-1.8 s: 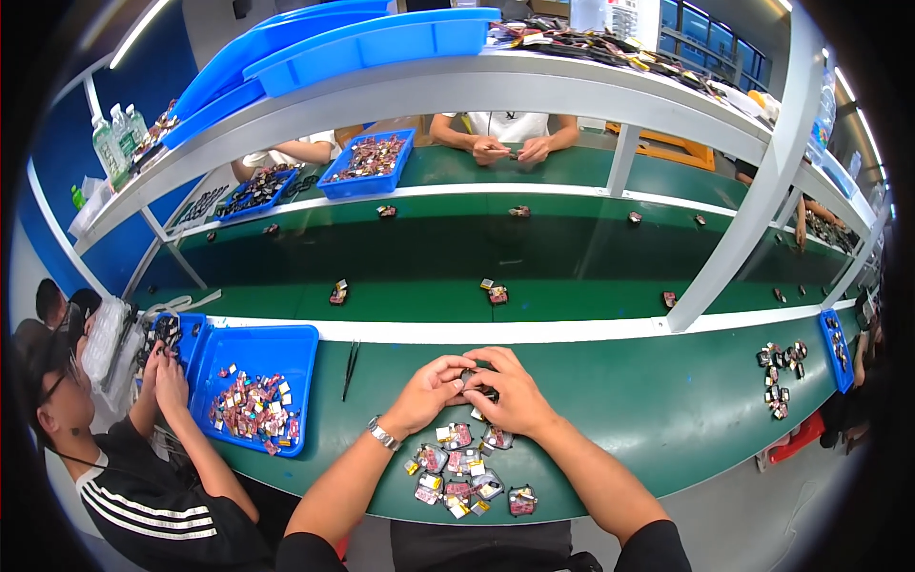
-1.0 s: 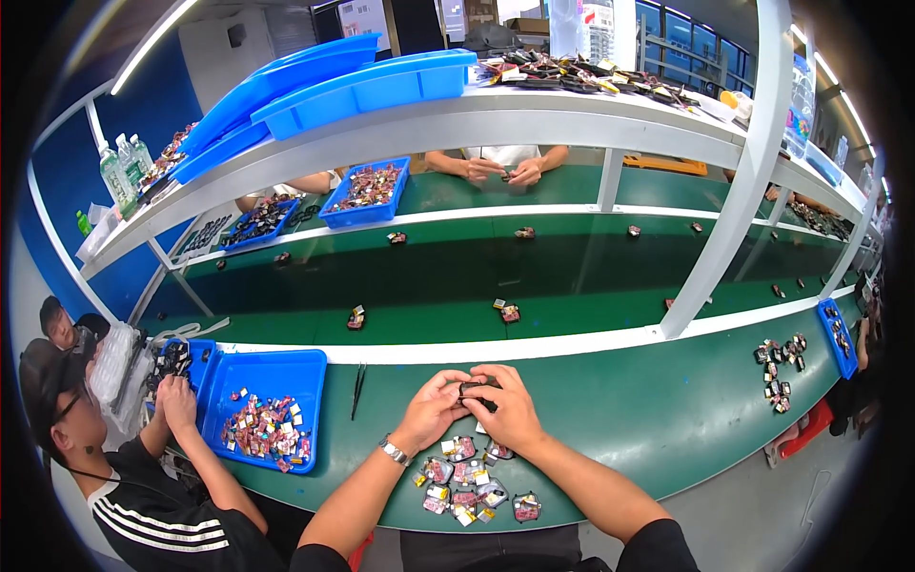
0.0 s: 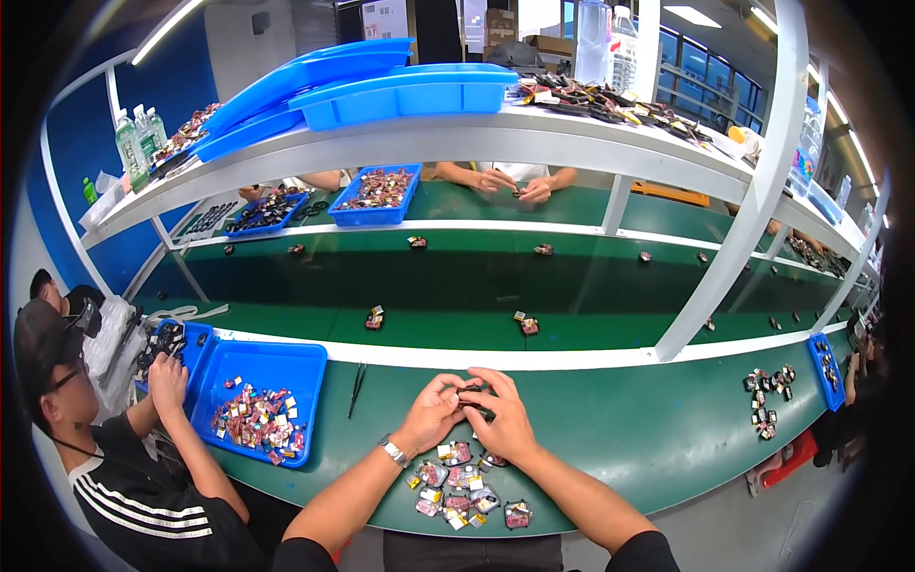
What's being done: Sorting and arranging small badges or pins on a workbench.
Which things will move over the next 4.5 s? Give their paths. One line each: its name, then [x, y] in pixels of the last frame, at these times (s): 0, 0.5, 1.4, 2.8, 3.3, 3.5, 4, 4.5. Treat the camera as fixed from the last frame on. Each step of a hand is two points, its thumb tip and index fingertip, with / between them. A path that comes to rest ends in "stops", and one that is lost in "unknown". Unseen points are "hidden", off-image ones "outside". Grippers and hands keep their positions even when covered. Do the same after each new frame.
small black module with red circuit board: [469, 395] [450, 397] [470, 399] [575, 345] [633, 340] stops
small black module with red circuit board: [528, 325] [528, 325] [528, 325] [528, 325] [528, 325] [559, 338] [439, 420] [461, 407]
left hand: [458, 396]/[461, 385] [460, 394]/[465, 382] [461, 396]/[466, 384] [448, 388]/[446, 370] [455, 391]/[462, 387] [461, 387]/[469, 382] stops
right hand: [471, 409]/[466, 396] [476, 403]/[473, 392] [476, 402]/[475, 392] [546, 335]/[545, 332] [582, 325]/[604, 313] [563, 341]/[579, 317] [481, 412]/[471, 384] [475, 405]/[473, 398]

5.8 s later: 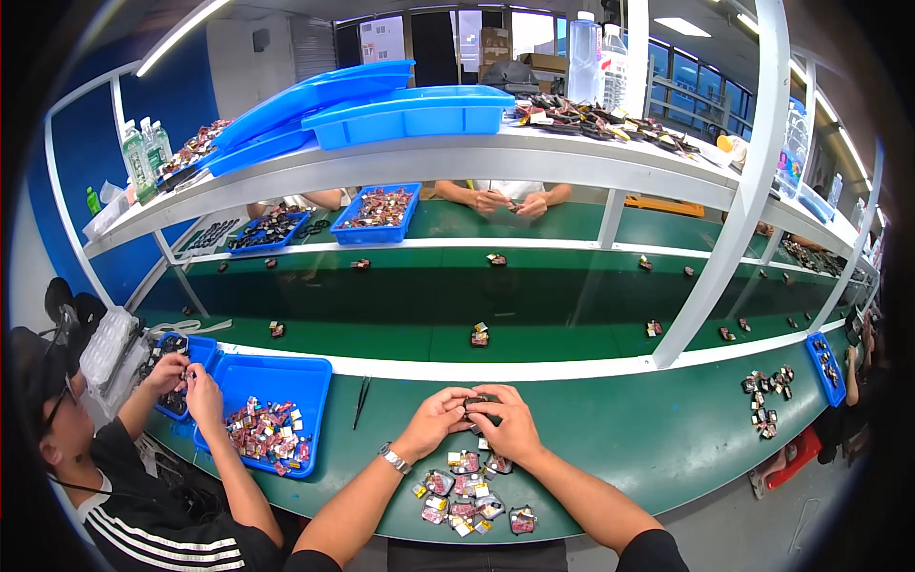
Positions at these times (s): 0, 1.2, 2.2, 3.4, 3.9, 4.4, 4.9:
small black module with red circuit board: [476, 408] [472, 404] [470, 408] [522, 366] [576, 353] [648, 330] [648, 330]
small black module with red circuit board: [479, 335] [479, 335] [479, 335] [479, 335] [552, 333] [508, 394] [508, 406]
left hand: [464, 407]/[474, 394] [459, 402]/[467, 390] [462, 402]/[467, 391] [459, 405]/[457, 384] [458, 410]/[462, 397] [454, 390]/[468, 392] [455, 399]/[464, 387]
right hand: [474, 417]/[471, 407] [475, 410]/[473, 401] [473, 411]/[474, 402] [510, 364]/[510, 357] [546, 325]/[570, 322] [493, 400]/[498, 363] [470, 413]/[471, 395]

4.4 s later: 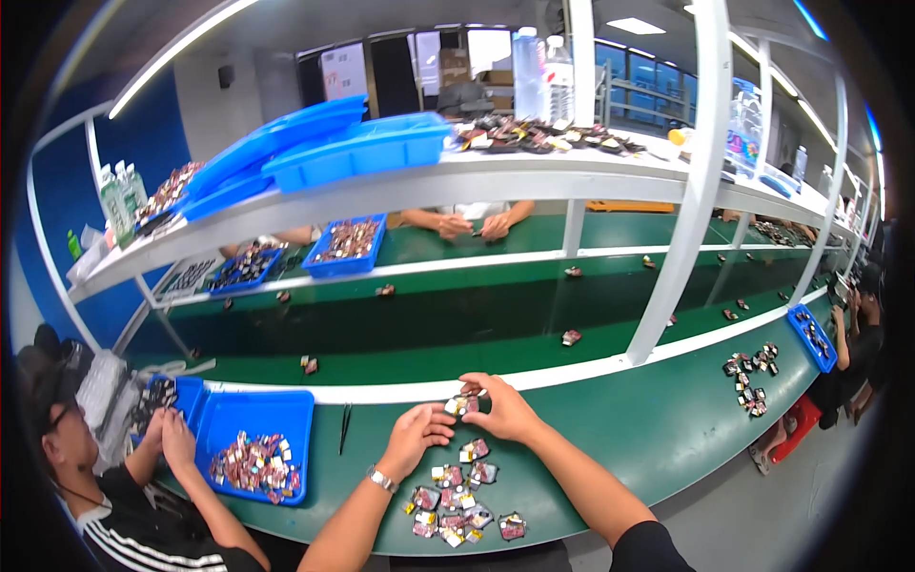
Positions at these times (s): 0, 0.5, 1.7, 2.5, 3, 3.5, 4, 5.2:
small black module with red circuit board: [463, 403] [457, 418] [444, 418] [445, 419] [443, 422] stops
left hand: [427, 409]/[442, 409] [429, 417]/[437, 405] [437, 425]/[440, 409] [435, 423]/[441, 409] stops
right hand: [467, 414]/[466, 378] [445, 429]/[443, 412] [450, 431]/[447, 424] [449, 430]/[446, 424] [445, 430]/[442, 422] [442, 432]/[437, 422] [446, 426]/[442, 416] [446, 423]/[445, 413]

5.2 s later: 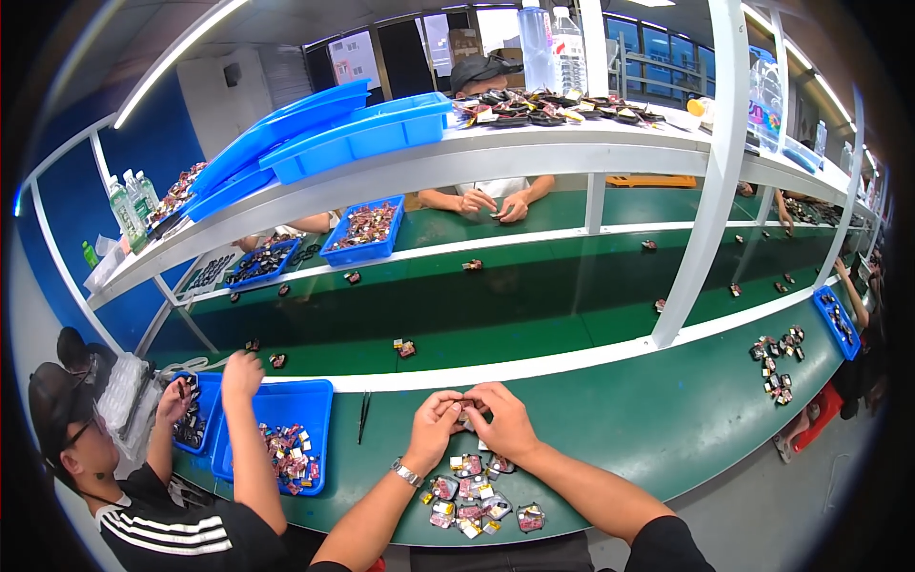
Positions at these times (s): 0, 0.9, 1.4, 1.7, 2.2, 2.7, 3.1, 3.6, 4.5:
small black module with red circuit board: [466, 412] [506, 343] [545, 325] stops
small black module with red circuit board: [405, 347] [405, 347] [395, 354] [389, 395] [444, 408] [443, 410] [447, 410] [454, 411] [458, 410]
left hand: [457, 405]/[459, 397] [450, 400]/[448, 381] [436, 392]/[438, 388] [430, 386]/[435, 386] [462, 407]/[471, 389] [461, 410]/[466, 392] [465, 416]/[470, 396] [462, 412]/[468, 399] [457, 410]/[462, 400]
right hand: [470, 410]/[468, 399] [501, 336]/[506, 332] [431, 358]/[450, 332] [466, 387]/[460, 352] [478, 411]/[477, 385] [481, 412]/[473, 401] [475, 415]/[474, 408] [476, 419]/[473, 413] [468, 419]/[462, 410]

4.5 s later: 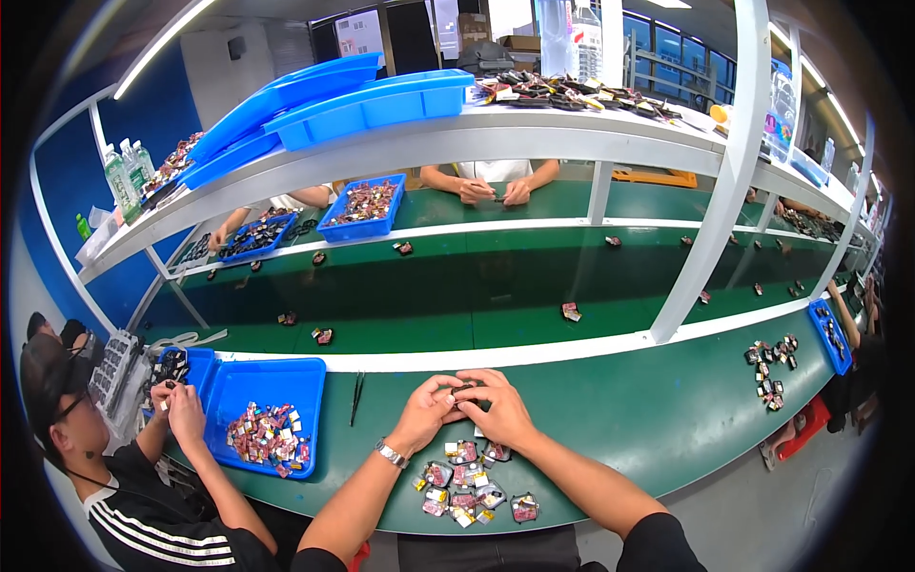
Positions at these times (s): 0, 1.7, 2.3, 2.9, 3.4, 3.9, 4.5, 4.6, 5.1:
small black module with red circuit board: [460, 396] [462, 401] [499, 341] [551, 314] stops
small black module with red circuit board: [323, 336] [323, 336] [323, 336] [333, 341] [335, 400] [518, 490] [451, 485] [429, 452] [491, 417]
left hand: [454, 396]/[458, 386] [455, 394]/[457, 387] [450, 386]/[450, 370] [395, 364]/[391, 365] [544, 563]/[569, 549] unknown
right hand: [464, 406]/[458, 396] [466, 393]/[466, 384] [495, 339]/[495, 335] [372, 341]/[386, 322] [540, 369]/[545, 349] [633, 436]/[630, 421] [600, 422]/[599, 406] [572, 426]/[573, 401] [483, 405]/[480, 364]

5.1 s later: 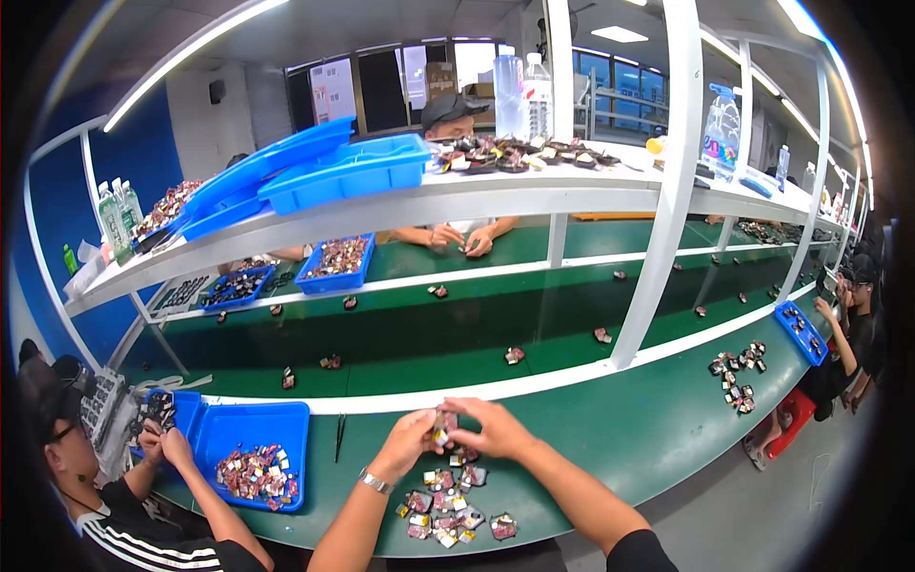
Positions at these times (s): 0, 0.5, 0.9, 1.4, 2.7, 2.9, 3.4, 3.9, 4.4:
small black module with red circuit board: [445, 425] [427, 409] [424, 408] [423, 413] [429, 414] [433, 415] [437, 416] [435, 411] [433, 410]
left hand: [427, 412]/[443, 416] [420, 421]/[427, 413] [426, 422]/[435, 409] [426, 423]/[435, 413] [434, 435]/[437, 418] [432, 434]/[436, 418] [427, 429]/[433, 419] stops
right hand: [451, 435]/[446, 398] [446, 418]/[442, 400] [443, 431]/[438, 420] [446, 440]/[445, 429] [444, 433]/[442, 428] [443, 438]/[441, 434] [440, 435]/[436, 428] [437, 434]/[431, 425] [440, 429]/[436, 419]

